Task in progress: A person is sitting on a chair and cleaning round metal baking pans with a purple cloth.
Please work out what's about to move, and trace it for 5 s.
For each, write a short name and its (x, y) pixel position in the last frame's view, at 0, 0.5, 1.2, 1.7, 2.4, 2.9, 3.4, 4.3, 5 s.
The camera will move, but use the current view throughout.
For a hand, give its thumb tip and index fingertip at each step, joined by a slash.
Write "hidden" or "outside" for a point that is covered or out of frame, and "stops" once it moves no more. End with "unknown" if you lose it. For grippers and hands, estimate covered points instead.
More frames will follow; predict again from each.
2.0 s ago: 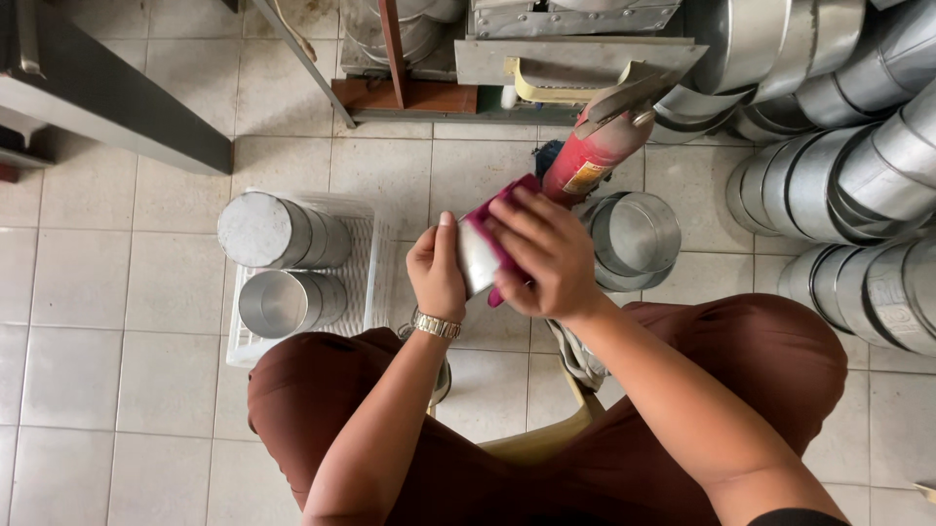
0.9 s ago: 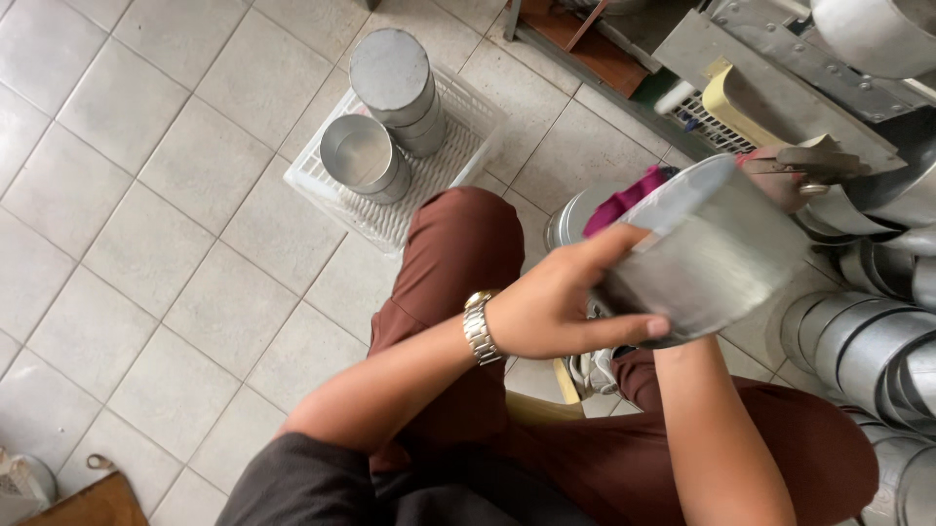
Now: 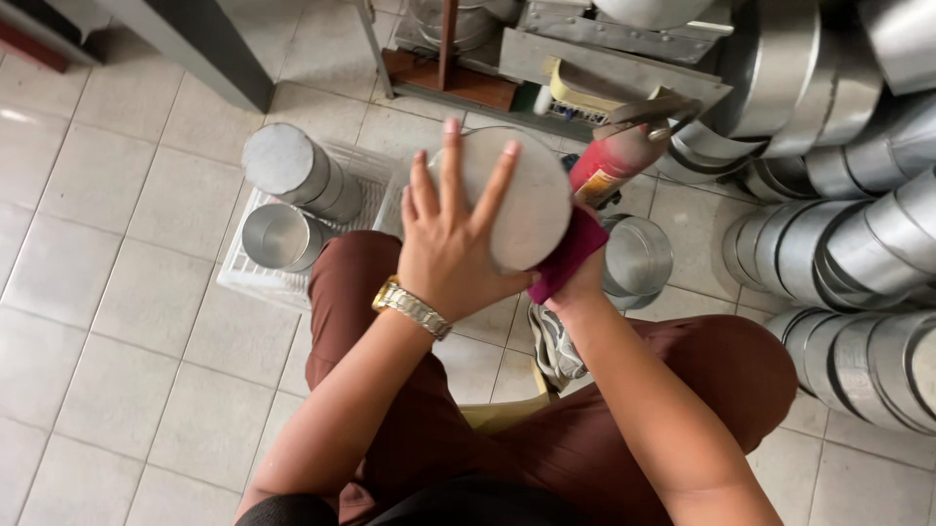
purple cloth: (570, 253) (561, 227) (579, 221) (578, 233) (571, 238) (567, 238) (565, 238) (561, 237) (556, 238)
round metal baking pan: (497, 197) (225, 167) (261, 228) stops
left hand: (548, 281)/(514, 157) (318, 215)/(121, 143) (304, 261)/(237, 202) (302, 259)/(233, 208) (305, 257)/(232, 206) (303, 257)/(232, 207) stops
right hand: (623, 223)/(603, 220) (617, 225)/(595, 218) (608, 191)/(575, 180) (604, 206)/(572, 193) (599, 208)/(567, 200) (597, 210)/(565, 200) (594, 207)/(563, 197) stops

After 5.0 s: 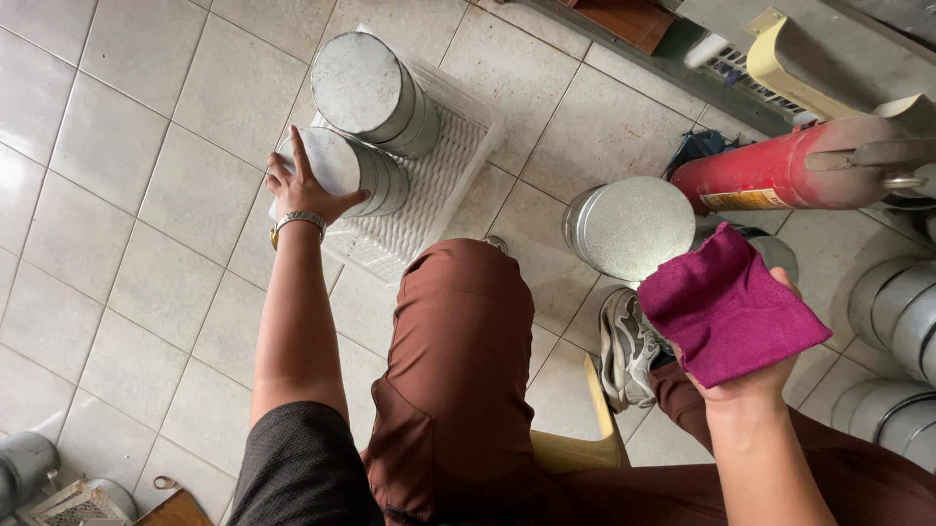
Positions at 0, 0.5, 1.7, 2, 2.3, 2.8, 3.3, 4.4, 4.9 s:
purple cloth: (728, 305) (726, 304) (759, 305) (754, 304) (749, 306) (745, 305) stops

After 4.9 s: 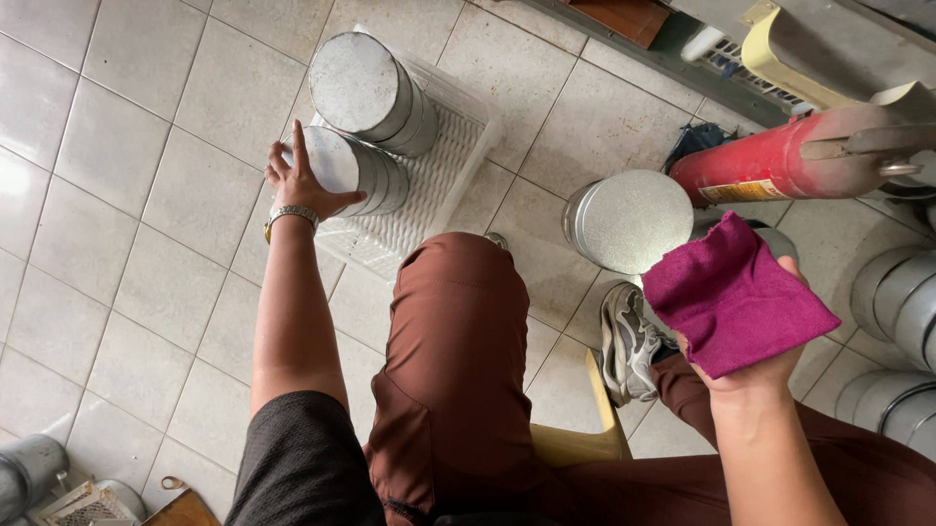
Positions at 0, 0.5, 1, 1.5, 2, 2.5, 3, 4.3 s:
purple cloth: (736, 295) (748, 294) (756, 295) (750, 293) (748, 291) (877, 273) outside outside
round metal baking pan: (636, 222) (636, 222) (636, 222) (636, 222) (636, 222) (636, 222) (636, 222) (695, 190)
left hand: (366, 209)/(296, 131) (371, 195)/(293, 129) (369, 198)/(290, 132) (368, 196)/(284, 127) (374, 196)/(290, 126) (364, 120)/(314, 69) (621, 251)/(630, 203) (716, 225)/(704, 119)
right hand: (799, 266)/(750, 239) (807, 268)/(757, 241) (813, 271)/(759, 236) (806, 266)/(752, 231) (803, 263)/(748, 235) (890, 203)/(842, 170) outside outside

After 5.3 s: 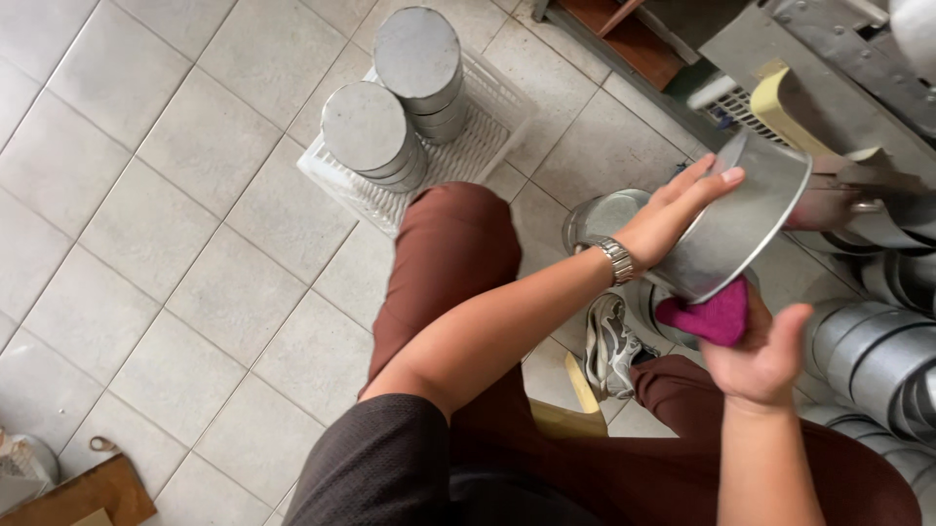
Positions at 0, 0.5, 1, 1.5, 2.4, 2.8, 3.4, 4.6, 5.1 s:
purple cloth: (708, 313) (766, 255) (738, 279) (711, 301) (695, 267) (816, 236) (839, 266) (819, 200) (740, 205)
round metal baking pan: (731, 216) (703, 216) (707, 264) (706, 248) (690, 235) (715, 180) (720, 245) (711, 227) (705, 218)
left hand: (735, 184)/(718, 164) (690, 164)/(704, 204) (685, 194)/(707, 250) (687, 183)/(710, 248) (666, 166)/(698, 240) (712, 178)/(712, 132) (677, 146)/(667, 169) (711, 272)/(707, 261) (691, 247)/(678, 252)
right hand: (807, 315)/(725, 256) (798, 290)/(800, 257) (692, 289)/(673, 279) (699, 303)/(672, 293) (678, 308)/(657, 298) (887, 268)/(866, 241) (859, 259)/(826, 244) (812, 245)/(810, 210) (690, 270)/(721, 226)

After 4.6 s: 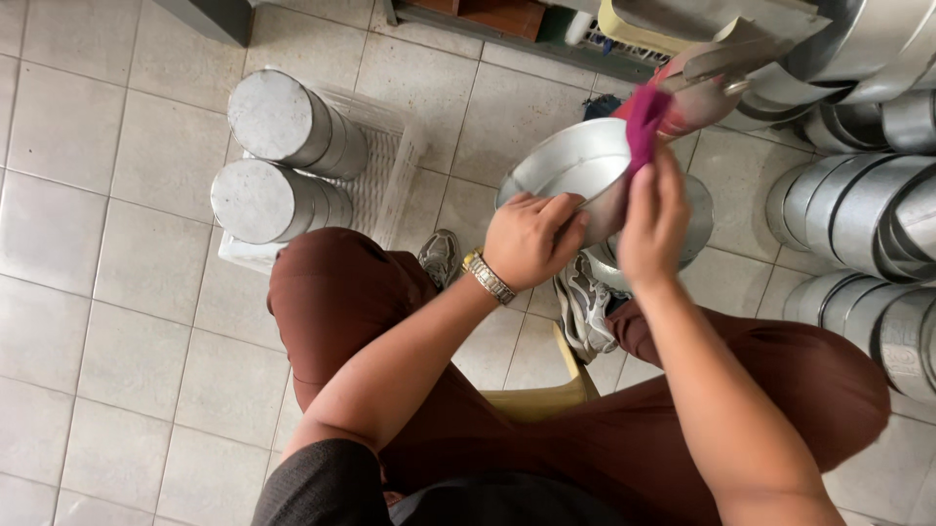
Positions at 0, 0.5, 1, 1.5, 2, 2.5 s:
purple cloth: (645, 124) (573, 160) (627, 156) (665, 172) (661, 166) (657, 159)
round metal baking pan: (573, 183) (568, 175) (591, 135) (600, 159) (635, 155) (576, 168)
left hand: (585, 228)/(580, 217) (557, 211)/(552, 218) (560, 163)/(570, 144) (560, 174)/(583, 187) (513, 142)/(541, 139) (498, 147)/(514, 179)
right hand: (653, 172)/(646, 135) (555, 238)/(564, 186) (620, 211)/(622, 165) (667, 200)/(668, 162) (699, 180)/(673, 152) (673, 199)/(695, 150)

